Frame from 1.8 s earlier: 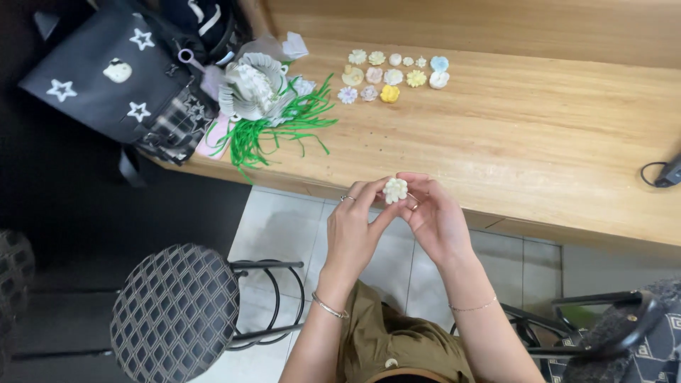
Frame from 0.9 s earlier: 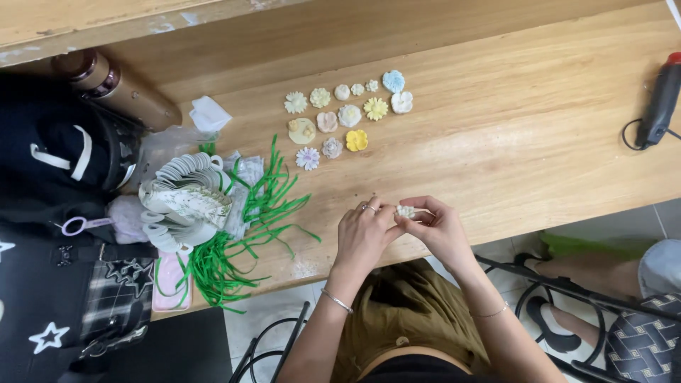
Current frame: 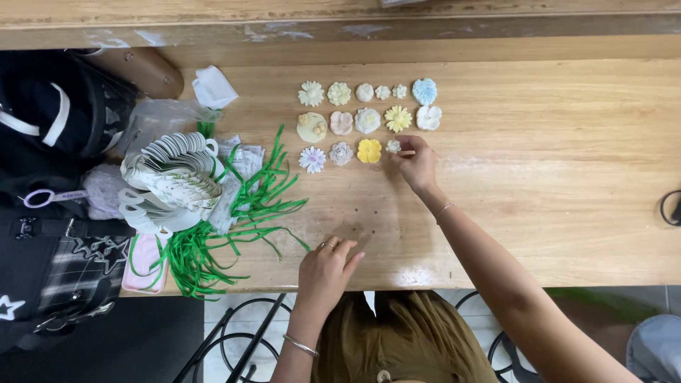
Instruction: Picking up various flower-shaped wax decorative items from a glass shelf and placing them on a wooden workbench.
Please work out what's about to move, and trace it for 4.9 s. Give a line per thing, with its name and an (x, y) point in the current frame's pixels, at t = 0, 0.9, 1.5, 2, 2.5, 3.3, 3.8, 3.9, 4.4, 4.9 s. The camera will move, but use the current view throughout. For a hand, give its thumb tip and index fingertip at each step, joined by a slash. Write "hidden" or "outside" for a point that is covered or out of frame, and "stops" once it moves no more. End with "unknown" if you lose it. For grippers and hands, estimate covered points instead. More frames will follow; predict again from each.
left hand: (361, 255)/(352, 246) (362, 254)/(354, 246) (369, 240)/(358, 233) (317, 306)/(311, 301) outside outside outside outside outside outside
right hand: (393, 154)/(398, 139) (406, 159)/(418, 150) (417, 193)/(411, 186) (344, 204)/(333, 201) (268, 360)/(257, 360) outside outside outside outside outside

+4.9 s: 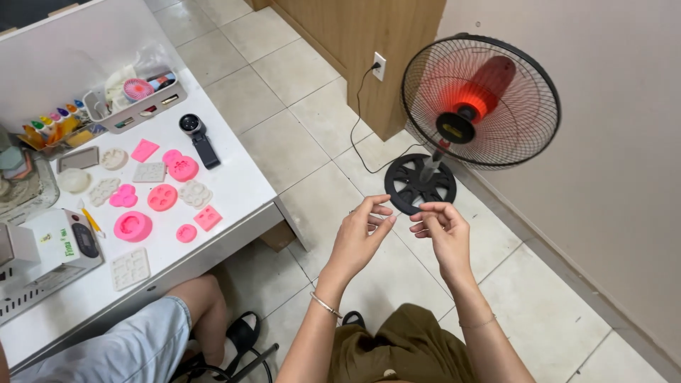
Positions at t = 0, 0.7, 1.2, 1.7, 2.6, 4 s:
left hand: (394, 218)/(387, 198) (333, 57)/(325, 50) (274, 7)/(270, 5) outside outside outside
right hand: (429, 214)/(423, 208) (362, 56)/(356, 57) (306, 6)/(301, 7) outside outside outside

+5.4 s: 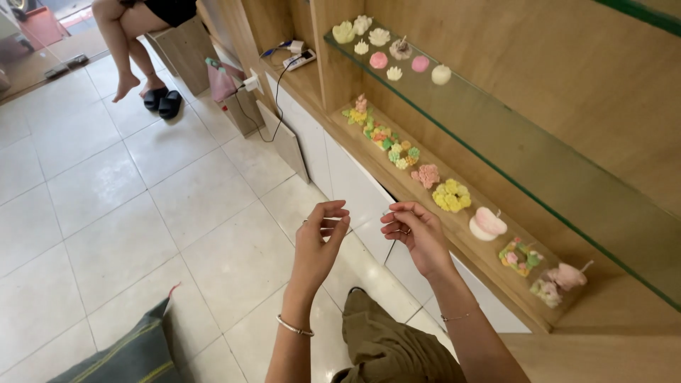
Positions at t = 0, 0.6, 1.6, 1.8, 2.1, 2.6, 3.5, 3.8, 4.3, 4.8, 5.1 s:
round cream wax rosebud: (441, 74) (441, 74) (449, 85) (448, 84) (443, 68) (430, 89) (437, 132) (432, 111) (441, 119) (415, 129) (421, 147)
left hand: (345, 219)/(343, 204) (409, 99)/(405, 77) (442, 92)/(455, 79) (443, 93)/(456, 79) (438, 78)/(456, 58) (421, 90)/(437, 51) (404, 93)/(437, 57) (415, 96)/(437, 78) (409, 98)/(424, 76) (400, 112)/(424, 89) (407, 143)/(427, 121)
right hand: (400, 213)/(393, 210) (424, 148)/(416, 142) (421, 130)/(413, 123) (422, 131)/(414, 123) (443, 119)/(446, 108) (418, 107)/(450, 102) (448, 139)/(436, 119) (447, 136)/(440, 120) (458, 152)/(460, 135) (440, 160)/(427, 141) (438, 169)/(432, 156)

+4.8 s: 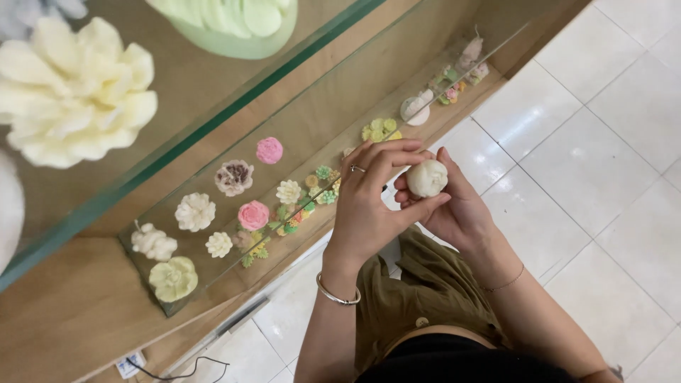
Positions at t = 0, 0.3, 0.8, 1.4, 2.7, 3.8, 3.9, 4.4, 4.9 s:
round cream wax rosebud: (427, 178) (448, 172) (634, 140) outside outside outside outside outside outside
left hand: (445, 199)/(420, 160) (470, 192)/(436, 161) (678, 157)/(638, 122) outside outside outside outside outside outside
right hand: (450, 150)/(412, 162) (477, 155)/(439, 160) (674, 155)/(629, 127) outside outside outside outside outside outside

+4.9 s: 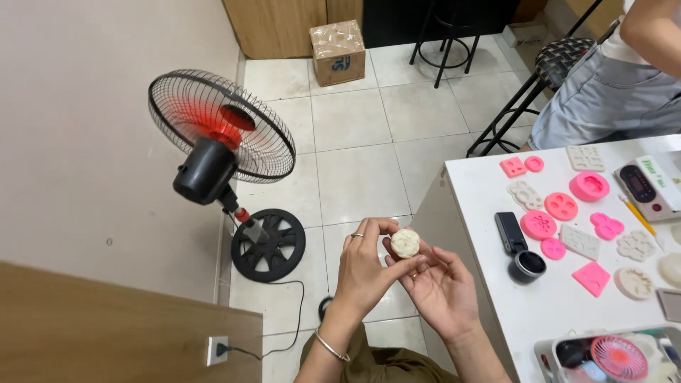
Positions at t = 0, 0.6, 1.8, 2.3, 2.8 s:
round cream wax rosebud: (404, 243) (390, 75) outside outside outside
left hand: (422, 261)/(393, 232) (398, 76)/(392, 48) outside outside outside
right hand: (437, 248)/(403, 232) (412, 84)/(393, 78) outside outside outside

